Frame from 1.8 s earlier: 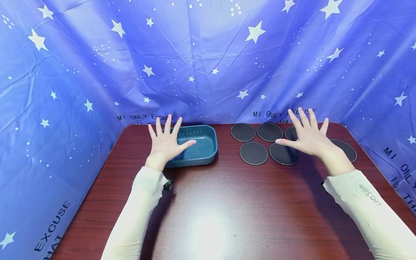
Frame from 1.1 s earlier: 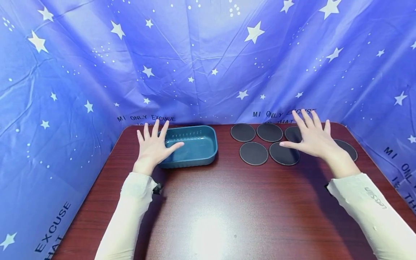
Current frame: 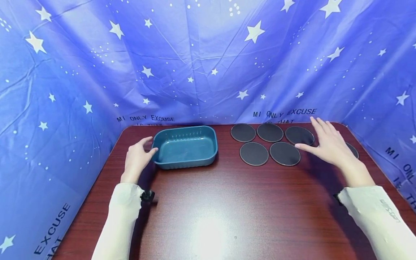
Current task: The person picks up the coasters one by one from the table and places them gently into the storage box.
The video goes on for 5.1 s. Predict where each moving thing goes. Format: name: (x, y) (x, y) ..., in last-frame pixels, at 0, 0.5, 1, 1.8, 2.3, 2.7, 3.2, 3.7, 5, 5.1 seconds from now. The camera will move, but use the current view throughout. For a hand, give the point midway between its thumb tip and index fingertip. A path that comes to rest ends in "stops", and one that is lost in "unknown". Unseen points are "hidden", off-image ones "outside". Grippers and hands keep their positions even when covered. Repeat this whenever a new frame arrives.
round black coaster: (347, 150) (347, 150) (347, 150) (347, 150) (347, 150) (336, 150) (329, 150) (329, 149) stops
right hand: (309, 130) (325, 130) (344, 132) (367, 141) unknown

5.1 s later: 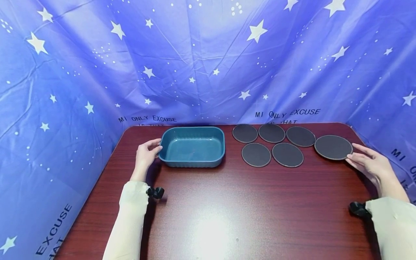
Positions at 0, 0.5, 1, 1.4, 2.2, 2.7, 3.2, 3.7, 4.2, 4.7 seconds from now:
round black coaster: (333, 147) (329, 146) (321, 142) (311, 137) (289, 139) (279, 139) (269, 139) (258, 140) (246, 141) (229, 139)
right hand: (356, 151) (353, 150) (345, 146) (336, 140) (311, 139) (299, 140) (288, 140) (276, 139) (263, 139) (247, 136)

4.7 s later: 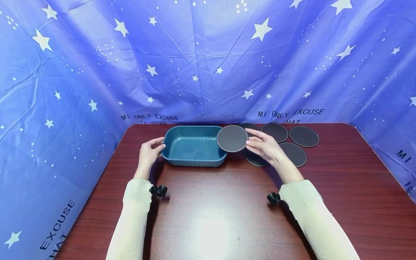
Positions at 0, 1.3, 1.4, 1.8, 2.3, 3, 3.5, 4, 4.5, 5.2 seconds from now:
round black coaster: (232, 139) (217, 146) (216, 146) (214, 147) (213, 147) (208, 150) stops
right hand: (249, 136) (229, 140) (228, 140) (227, 140) (226, 140) (227, 140) (227, 140) (237, 139) (252, 137) (273, 134)

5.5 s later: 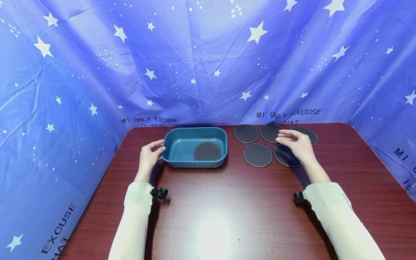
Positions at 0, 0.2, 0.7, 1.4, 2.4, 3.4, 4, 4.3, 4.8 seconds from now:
right hand: (281, 135) (289, 136) (304, 142) (301, 152) (297, 155) (302, 152) (306, 149) (307, 148) (309, 147)

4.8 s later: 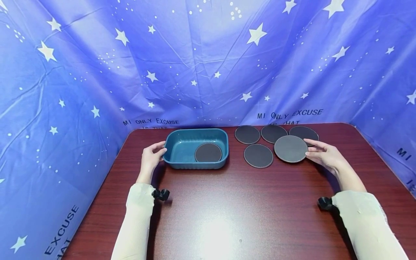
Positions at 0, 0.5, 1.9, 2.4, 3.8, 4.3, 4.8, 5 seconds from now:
round black coaster: (291, 149) (288, 146) (266, 140) (256, 138) (220, 132) (208, 139) (204, 147) (204, 149)
right hand: (310, 147) (307, 144) (284, 138) (273, 134) (235, 126) (221, 129) (213, 136) (213, 138)

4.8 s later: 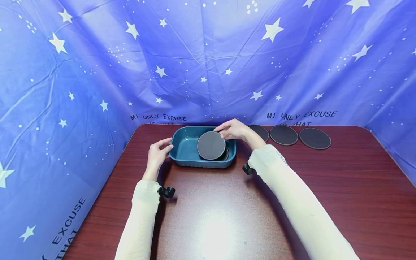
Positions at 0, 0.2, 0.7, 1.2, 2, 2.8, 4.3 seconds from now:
right hand: (221, 134) (221, 137) (220, 139) (220, 138) (224, 135) (240, 134) (275, 134)

